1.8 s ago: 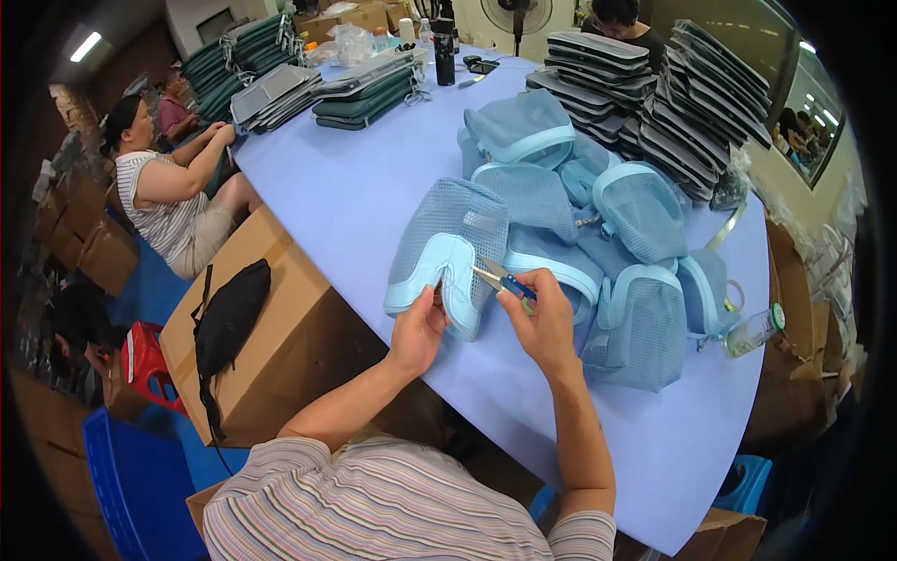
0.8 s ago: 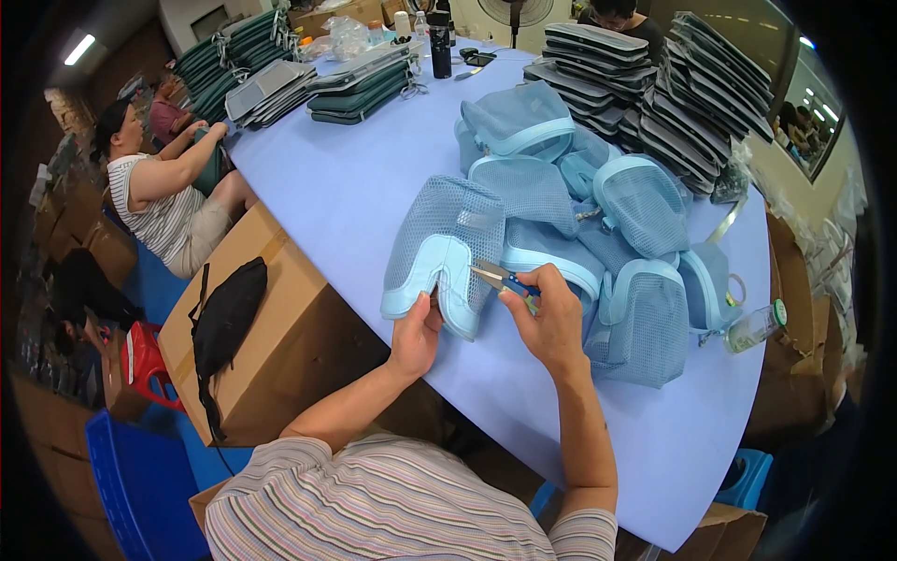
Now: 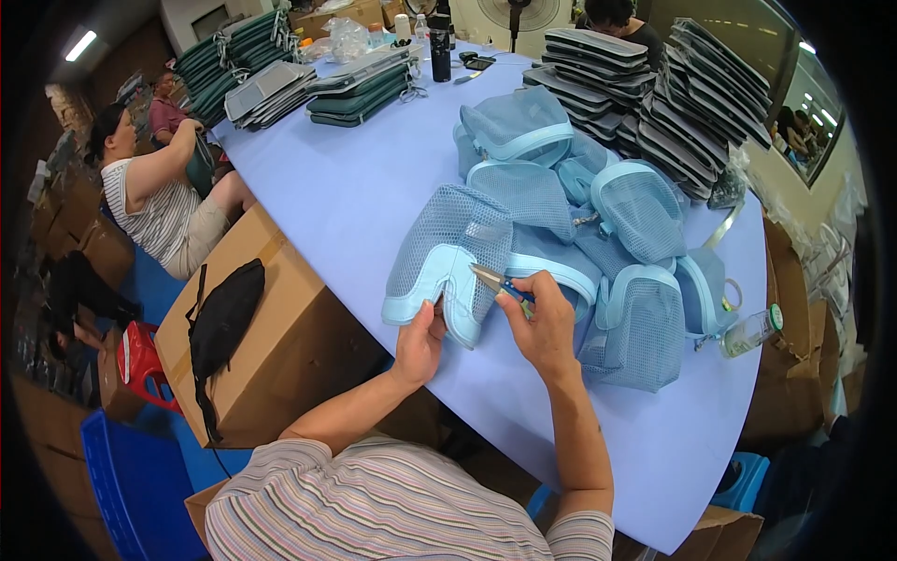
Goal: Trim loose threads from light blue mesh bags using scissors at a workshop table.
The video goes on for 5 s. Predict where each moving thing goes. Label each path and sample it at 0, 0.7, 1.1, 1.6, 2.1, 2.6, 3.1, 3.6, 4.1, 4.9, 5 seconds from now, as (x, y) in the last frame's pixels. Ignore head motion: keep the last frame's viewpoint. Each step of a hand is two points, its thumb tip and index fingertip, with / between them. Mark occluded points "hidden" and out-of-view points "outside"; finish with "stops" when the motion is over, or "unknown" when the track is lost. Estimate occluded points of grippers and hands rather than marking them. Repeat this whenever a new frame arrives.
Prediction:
light blue mesh zipper bag: (448, 259) (445, 254) (451, 252) (451, 252) (453, 254) (470, 263) (503, 257) (490, 249) stops
small thread snip scissors: (502, 285) (511, 285) (503, 299) (509, 301) (497, 303) (512, 306) (579, 276) (577, 264) (556, 278) (565, 278) (566, 277)
left hand: (425, 302)/(446, 276) (419, 289)/(443, 269) (408, 282)/(453, 266) (403, 283)/(453, 265) (408, 286)/(455, 268) (441, 297)/(495, 285) (504, 281)/(536, 279) (494, 262)/(514, 263) (486, 255)/(509, 256) (489, 260)/(513, 262) (492, 264)/(514, 265)
right hand: (503, 297)/(522, 289) (508, 296)/(527, 289) (503, 316)/(524, 297) (513, 315)/(532, 300) (501, 316)/(519, 300) (494, 314)/(513, 291) (557, 280)/(557, 286) (577, 281)/(582, 262) (554, 295)/(568, 276) (557, 291)/(570, 274) (562, 290)/(575, 272)

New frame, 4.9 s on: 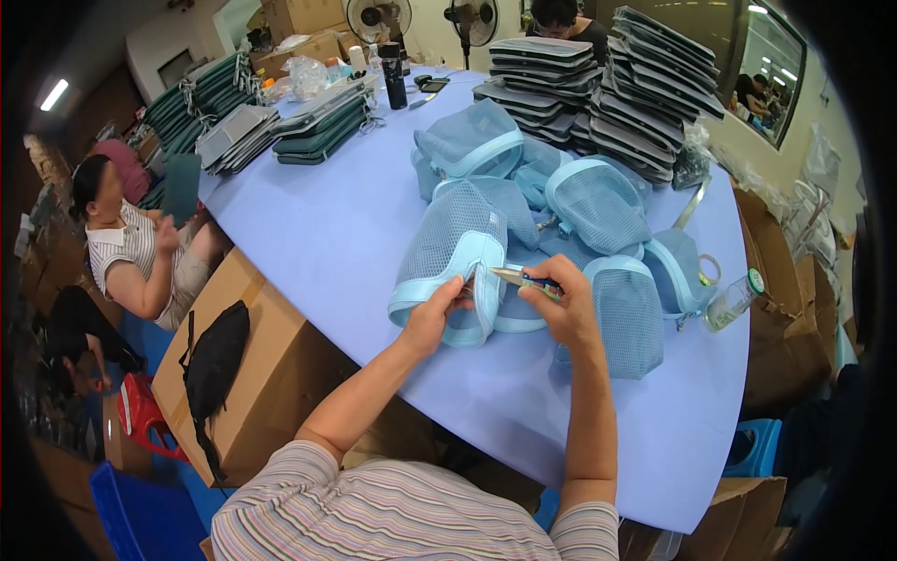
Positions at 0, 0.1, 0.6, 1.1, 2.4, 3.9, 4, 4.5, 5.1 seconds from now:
light blue mesh zipper bag: (450, 262) (450, 263) (453, 266) (451, 267) (457, 269) (452, 270) (451, 267) (460, 265) (462, 340)
small thread snip scissors: (527, 280) (528, 279) (517, 285) (514, 287) (526, 274) (571, 271) (535, 284) (534, 277) (508, 301)
left hand: (452, 275)/(476, 273) (455, 278)/(478, 276) (462, 287)/(479, 285) (461, 289)/(478, 288) (446, 282)/(489, 272) (451, 296)/(475, 284) (466, 296)/(475, 283) (484, 322)/(486, 305) (467, 316)/(473, 284)
right hand: (521, 295)/(532, 276) (526, 292)/(536, 274) (521, 297)/(528, 277) (519, 300)/(527, 279) (524, 292)/(535, 275) (550, 259)/(554, 262) (509, 280)/(523, 272) (519, 272)/(532, 276) (495, 301)/(507, 292)

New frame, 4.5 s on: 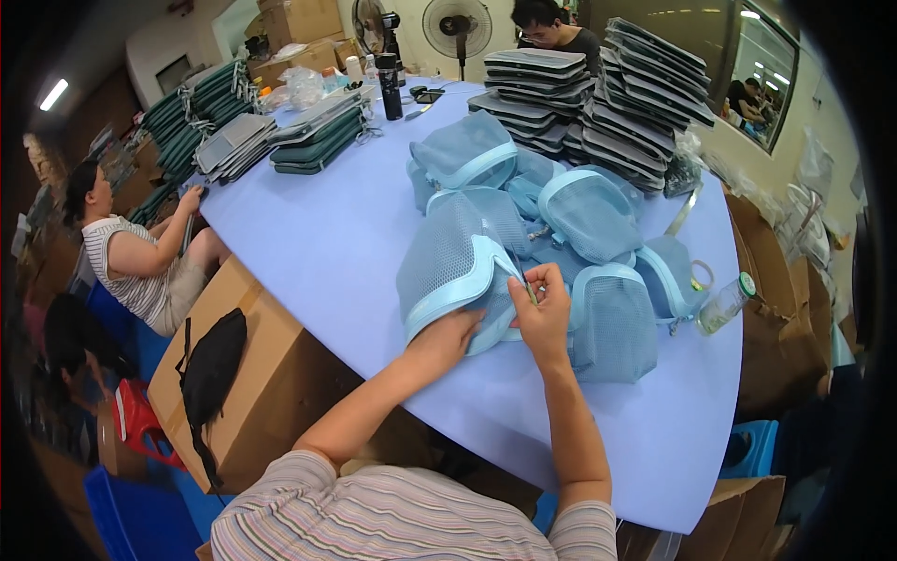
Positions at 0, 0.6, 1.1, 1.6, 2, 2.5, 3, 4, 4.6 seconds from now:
light blue mesh zipper bag: (454, 273) (457, 347) (396, 285) (415, 309) (421, 324) (428, 339) (433, 344) (411, 304) (405, 304)
small thread snip scissors: (527, 285) (502, 308) (487, 316) (508, 297) (507, 303) (511, 305) (503, 302) (481, 334) (471, 323)
left hand: (478, 329)/(480, 313) (462, 323)/(468, 292) (340, 267)/(346, 255) (347, 300)/(353, 282) (370, 323)/(364, 301) (380, 332)/(394, 336) (384, 329)/(398, 324) (349, 305)/(375, 292) (367, 309)/(399, 300)
right hand: (512, 280)/(525, 283) (489, 308)/(501, 300) (465, 312)/(476, 303) (484, 296)/(487, 295) (483, 301)/(484, 298) (489, 299)/(497, 306) (486, 299)/(499, 310) (467, 334)/(466, 313) (468, 319)/(477, 307)

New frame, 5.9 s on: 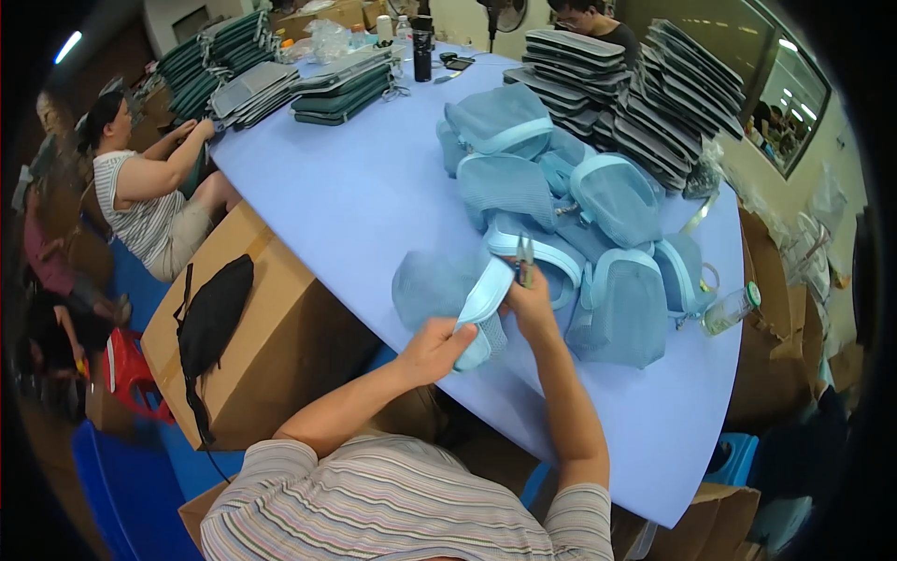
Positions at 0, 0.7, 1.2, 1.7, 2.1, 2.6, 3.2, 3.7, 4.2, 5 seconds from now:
light blue mesh zipper bag: (453, 302) (435, 281) (447, 311) (433, 246) (419, 240) (423, 246) (419, 248) stops
small thread snip scissors: (524, 261) (514, 289) (475, 294) (528, 265) (493, 273) (492, 273) (489, 275) stops
left hand: (470, 322)/(477, 344) (433, 281)/(434, 270) (477, 351)/(462, 357) (448, 282)/(444, 251) (447, 285)/(440, 254) (442, 288)/(435, 258) (439, 292)/(433, 261) stops
right hand: (498, 278)/(500, 267) (493, 284)/(490, 275) (467, 301)/(465, 282) (516, 272)/(525, 251) (488, 285)/(510, 268) (488, 285)/(506, 270) stops

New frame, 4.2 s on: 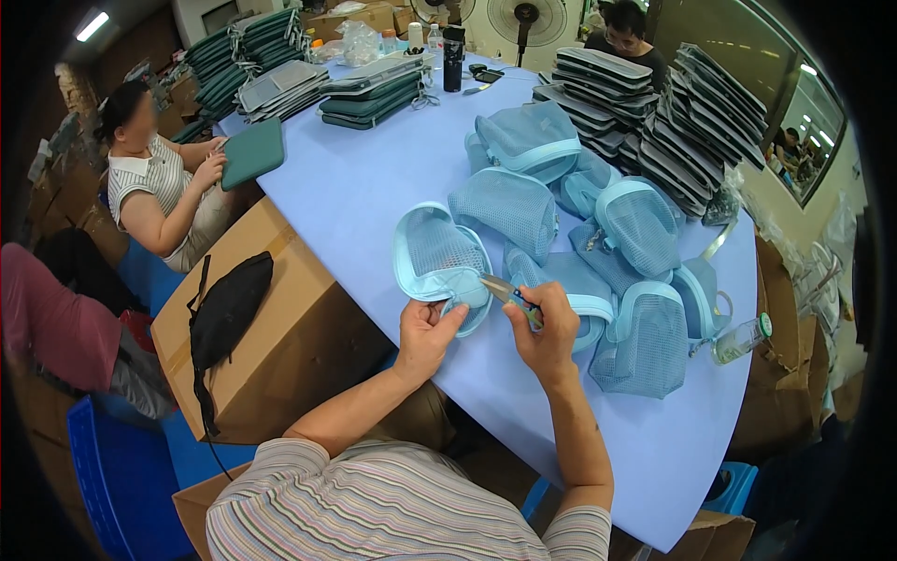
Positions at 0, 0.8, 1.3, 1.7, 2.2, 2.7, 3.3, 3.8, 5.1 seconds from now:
light blue mesh zipper bag: (442, 265) (441, 265) (444, 268) (440, 267) (446, 271) (456, 323) (447, 376) (453, 400) (501, 328)
small thread snip scissors: (512, 297) (511, 297) (513, 298) (513, 297) (581, 311) (531, 371) (632, 498) (538, 436) (630, 471)
left hand: (462, 309)/(458, 278) (458, 308)/(454, 278) (462, 310)/(457, 280) (460, 312)/(456, 282) (472, 328)/(471, 302) (458, 377)/(462, 343) (403, 399)/(436, 356) (417, 445)/(444, 404) (487, 381)/(502, 348)
right hand: (509, 306)/(527, 295) (510, 306)/(528, 295) (511, 306)/(527, 296) (504, 309)/(526, 292) (555, 296)/(558, 298) (510, 374)/(522, 344) (610, 488)/(607, 487) (518, 426)/(530, 408) (609, 457)/(604, 458)

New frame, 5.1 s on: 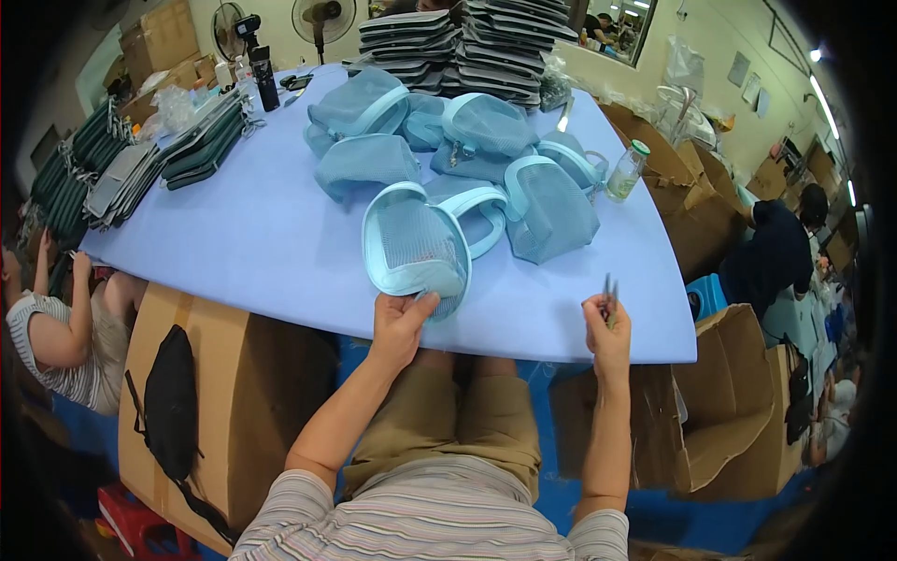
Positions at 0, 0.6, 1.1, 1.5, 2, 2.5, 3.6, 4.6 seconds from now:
small thread snip scissors: (610, 302) (501, 263) (501, 332) (500, 272) (509, 283) (629, 348) (477, 301) (497, 278)
left hand: (434, 301)/(428, 266) (441, 284)/(437, 256) (435, 283)/(429, 253) (408, 284)/(407, 255) (412, 300)/(412, 269) (416, 303)/(422, 272) (419, 299)/(440, 267) (418, 278)/(449, 255)
right hand: (583, 304)/(580, 309) (470, 269)/(480, 250) (478, 339)/(479, 328) (475, 283)/(482, 277) (491, 291)/(499, 296) (612, 356)/(620, 349) (481, 309)/(496, 294) (496, 286)/(510, 273)

